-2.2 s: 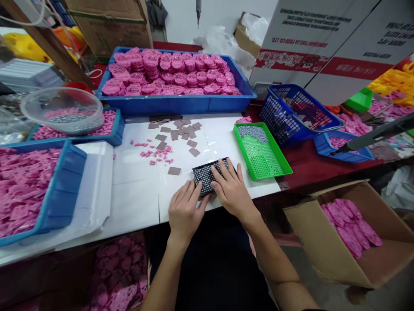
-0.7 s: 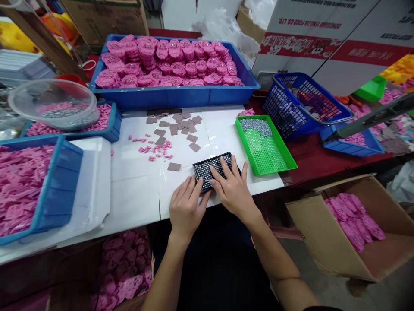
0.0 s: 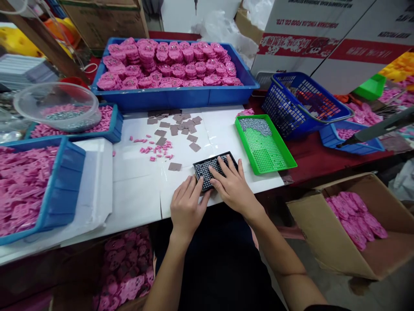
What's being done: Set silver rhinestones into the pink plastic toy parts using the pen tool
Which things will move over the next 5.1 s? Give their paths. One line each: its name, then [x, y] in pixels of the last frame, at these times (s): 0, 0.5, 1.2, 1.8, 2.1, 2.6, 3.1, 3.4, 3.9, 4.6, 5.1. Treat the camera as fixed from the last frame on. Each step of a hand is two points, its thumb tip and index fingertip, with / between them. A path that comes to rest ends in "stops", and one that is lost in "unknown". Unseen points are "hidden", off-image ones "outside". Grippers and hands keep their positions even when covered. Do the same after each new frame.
left hand: [207, 189]/[203, 177] [207, 189]/[205, 177] [209, 189]/[206, 173] [209, 187]/[207, 170] [209, 187]/[209, 167] [209, 187]/[208, 166] [207, 188]/[200, 171] stops
right hand: [212, 180]/[209, 166] [210, 181]/[212, 163] [216, 173]/[214, 161] [213, 170]/[211, 159] [214, 176]/[211, 163] [212, 176]/[210, 163] [217, 180]/[213, 170] [211, 183]/[207, 170] stops

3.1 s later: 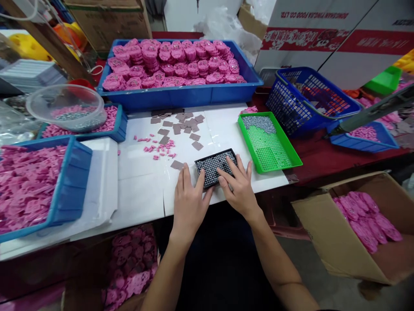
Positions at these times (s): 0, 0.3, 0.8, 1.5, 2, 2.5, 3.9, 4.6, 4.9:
left hand: [209, 187]/[203, 170] [207, 187]/[204, 168] [207, 188]/[204, 171] [207, 187]/[205, 169] [207, 187]/[206, 170] [207, 187]/[206, 168] [213, 183]/[190, 149] [216, 178]/[199, 143] [219, 176]/[203, 139]
right hand: [220, 178]/[215, 169] [214, 181]/[210, 169] [214, 181]/[211, 169] [212, 180]/[209, 166] [212, 181]/[211, 167] [212, 184]/[210, 169] [222, 154]/[221, 145] [224, 152]/[220, 142] [226, 151]/[220, 142]

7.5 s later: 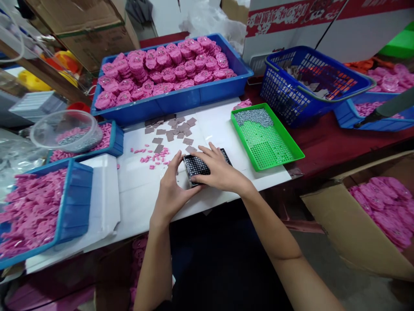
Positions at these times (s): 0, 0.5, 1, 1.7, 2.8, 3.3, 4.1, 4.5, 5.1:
left hand: [202, 183]/[179, 150] [203, 184]/[179, 150] [201, 183]/[178, 151] [201, 184]/[178, 151] [200, 183]/[178, 151] [207, 182]/[187, 152] [175, 179]/[178, 178] [177, 177]/[179, 178] [209, 174]/[197, 150]
right hand: [193, 178]/[190, 152] [195, 175]/[192, 149] [190, 175]/[189, 150] [191, 177]/[188, 152] [192, 175]/[187, 153] [209, 157]/[202, 151] [216, 170]/[210, 165] [230, 169]/[226, 164] [235, 170]/[234, 157]

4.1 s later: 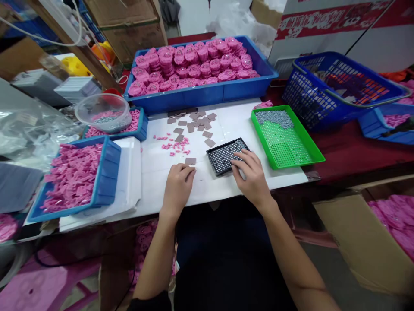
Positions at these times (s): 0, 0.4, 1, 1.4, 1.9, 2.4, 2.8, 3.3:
black perforated tray: [228, 156] [229, 157] [234, 159] [233, 164] [248, 168] [307, 153] [301, 154] [300, 156]
left hand: [194, 169]/[196, 169] [196, 167]/[198, 168] [228, 168]/[218, 144] [229, 175]/[222, 148] [246, 180]/[241, 148] [242, 186]/[241, 168] [243, 187]/[246, 174] [244, 186]/[246, 174]
right hand: [235, 165]/[230, 160] [249, 165]/[245, 159] [253, 167]/[253, 154] [244, 179]/[238, 148] [264, 176]/[243, 147] [319, 169]/[307, 132] [314, 170]/[301, 136] [314, 171]/[297, 140]

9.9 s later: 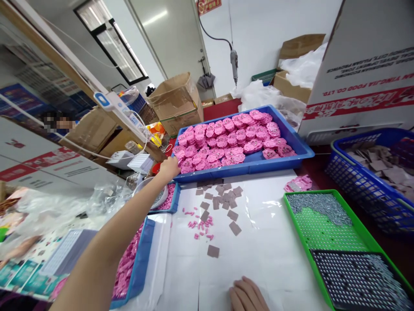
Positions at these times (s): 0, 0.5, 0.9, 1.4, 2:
pink plastic toy part: hidden [175, 164] [210, 238] [215, 272] [213, 279]
left hand: [181, 167]/[175, 161] [176, 170]/[176, 162] [196, 245]/[211, 227] [203, 280]/[216, 262] [211, 295]/[216, 269]

